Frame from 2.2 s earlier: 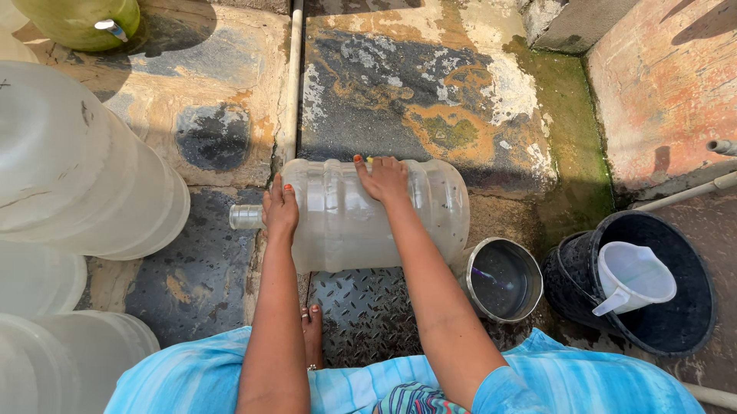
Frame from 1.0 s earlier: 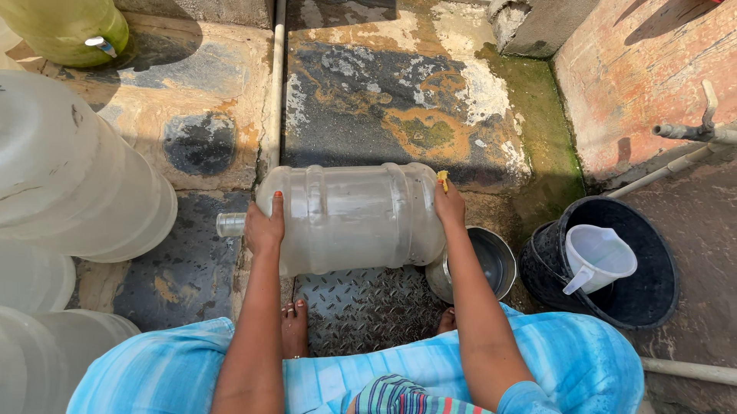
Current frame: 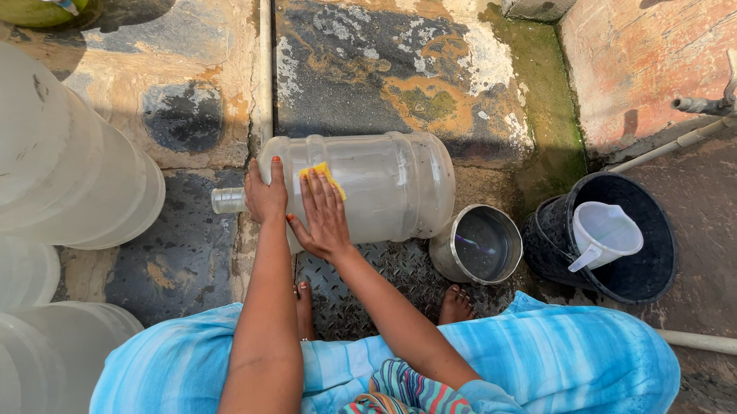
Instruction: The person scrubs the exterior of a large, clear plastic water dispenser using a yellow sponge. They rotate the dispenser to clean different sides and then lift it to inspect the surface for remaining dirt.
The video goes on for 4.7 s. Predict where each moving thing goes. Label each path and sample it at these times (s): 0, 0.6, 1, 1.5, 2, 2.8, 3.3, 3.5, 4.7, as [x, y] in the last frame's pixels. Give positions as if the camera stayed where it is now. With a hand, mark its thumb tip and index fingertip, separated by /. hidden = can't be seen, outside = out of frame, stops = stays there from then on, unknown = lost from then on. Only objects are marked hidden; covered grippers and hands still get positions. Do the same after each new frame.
yellow sponge: [322, 178] [454, 175] [449, 150] [355, 150] [303, 191] [453, 165] [305, 168] [416, 171] hidden
left hand: [278, 161]/[252, 160] [259, 184]/[244, 174] [287, 164]/[245, 167] [279, 160]/[249, 158] [282, 157]/[254, 155] [281, 165]/[252, 160] [281, 164]/[260, 156] [281, 162]/[260, 153] [265, 171]/[247, 180]
right hand: [295, 215]/[308, 176] [430, 177]/[450, 173] [412, 159]/[452, 151] [335, 188]/[354, 153] [282, 240]/[293, 196] [438, 154]/[455, 168] [300, 203]/[304, 176] [408, 186]/[412, 177] [458, 169]/[445, 182]

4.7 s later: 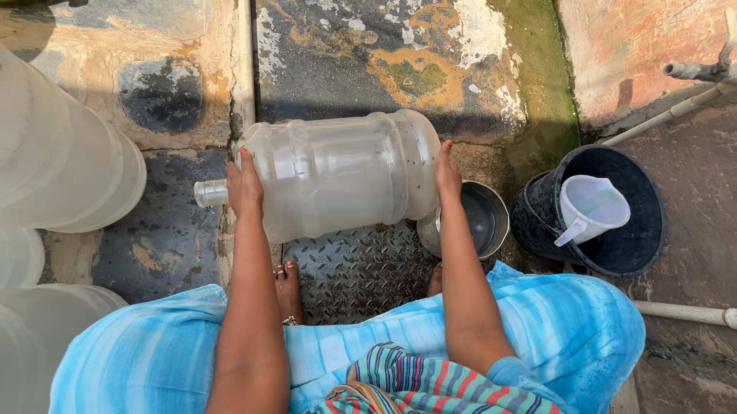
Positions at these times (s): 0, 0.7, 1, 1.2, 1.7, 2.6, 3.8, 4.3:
large clear plastic water jug: [334, 175] [338, 167] [332, 168] [336, 167] [334, 162] [334, 164] [325, 151] [332, 167]
yellow sponge: hidden [290, 149] [419, 128] [331, 155] [448, 138] [283, 149] [434, 153] [308, 138]
left hand: [245, 148]/[227, 157] [253, 147]/[234, 133] [255, 144]/[236, 133] [256, 142]/[238, 131] [244, 151]/[237, 158] [252, 150]/[236, 136] [237, 174]/[226, 167] [244, 153]/[226, 155]
right hand: [447, 140]/[436, 155] [279, 191]/[283, 153] [389, 154]/[414, 129] [298, 198]/[321, 157] [412, 160]/[453, 139] [274, 202]/[278, 157] [426, 147]/[431, 144] [288, 188]/[307, 146]

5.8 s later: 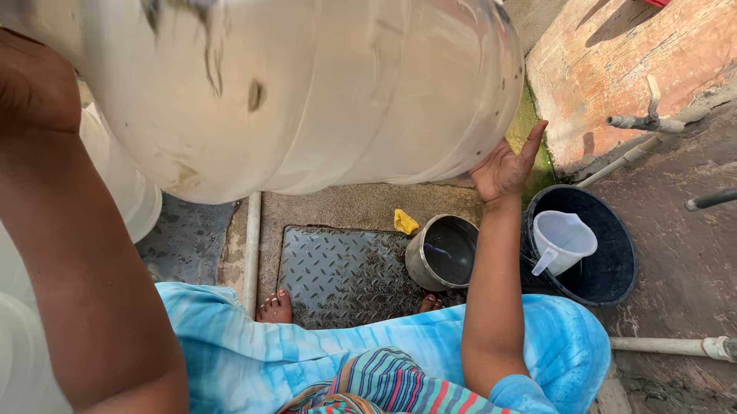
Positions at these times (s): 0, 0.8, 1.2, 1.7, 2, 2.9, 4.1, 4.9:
large clear plastic water jug: [294, 86] [312, 149] [290, 145] [307, 170] [326, 176] [286, 172] [301, 162] [321, 152]
right hand: [540, 132]/[475, 115] [462, 199]/[449, 181] [492, 188]/[476, 164] [486, 188]/[434, 179] [437, 202]/[409, 197] [501, 204]/[484, 177] [494, 205]/[481, 179] [491, 206]/[482, 183]

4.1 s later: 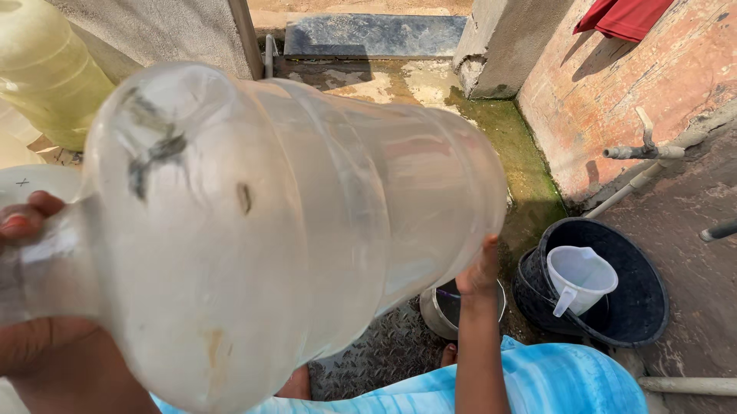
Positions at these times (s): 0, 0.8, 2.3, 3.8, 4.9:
large clear plastic water jug: [282, 224] [300, 213] [280, 236] [297, 238] [275, 229]
left hand: [112, 210]/[101, 188] [104, 219]/[102, 191] [151, 211]/[144, 186] [172, 210]/[177, 192] [160, 213]/[146, 187]
right hand: [479, 243]/[467, 218] [477, 244]/[469, 221] [466, 244]/[450, 227] [431, 248]/[419, 242] [466, 249]/[452, 223]

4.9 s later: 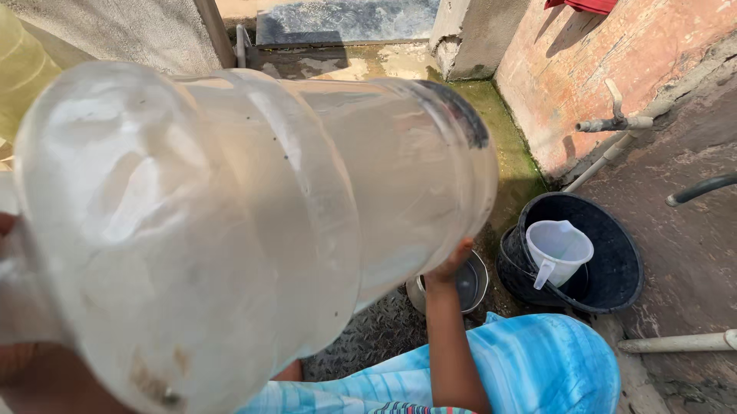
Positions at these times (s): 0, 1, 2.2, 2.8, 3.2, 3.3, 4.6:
large clear plastic water jug: [248, 219] [249, 213] [250, 228] [241, 228] [277, 253] [275, 243] [358, 163]
left hand: [115, 209]/[95, 182] [75, 236]/[65, 213] [116, 206]/[106, 188] [67, 215]/[58, 195] [115, 200]/[92, 190] [109, 196]/[69, 190] [159, 177]/[161, 181]
right hand: [449, 225]/[435, 200] [483, 227]/[468, 196] [446, 226]/[434, 208] [455, 230]/[443, 202] [404, 238]/[402, 241] [401, 232]/[399, 234] [532, 167]/[521, 153]

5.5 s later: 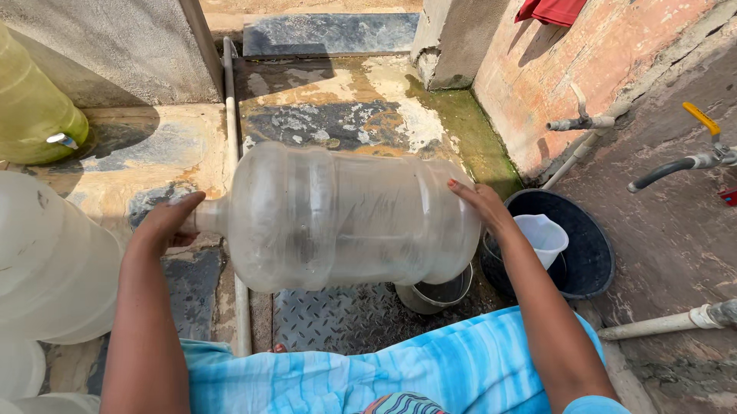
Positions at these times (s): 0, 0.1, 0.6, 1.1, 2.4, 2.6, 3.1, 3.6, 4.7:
large clear plastic water jug: [348, 217] [343, 171] [347, 149] [344, 170] [365, 131] [352, 159] [360, 122] [357, 176] [347, 216]
left hand: [202, 197]/[195, 216] [164, 185]/[154, 180] [142, 165]/[146, 175] [175, 182]/[165, 179] [125, 160]/[122, 164] [169, 175]/[166, 185] [145, 173]/[141, 165] [193, 179]/[189, 197] [163, 175]/[181, 207]
right hand: [455, 190]/[458, 201] [490, 177]/[485, 160] [528, 169]/[495, 155] [490, 170]/[485, 155] [566, 166]/[547, 126] [526, 158]/[499, 142] [558, 163]/[533, 127] [508, 161]/[487, 153] [468, 179]/[459, 187]

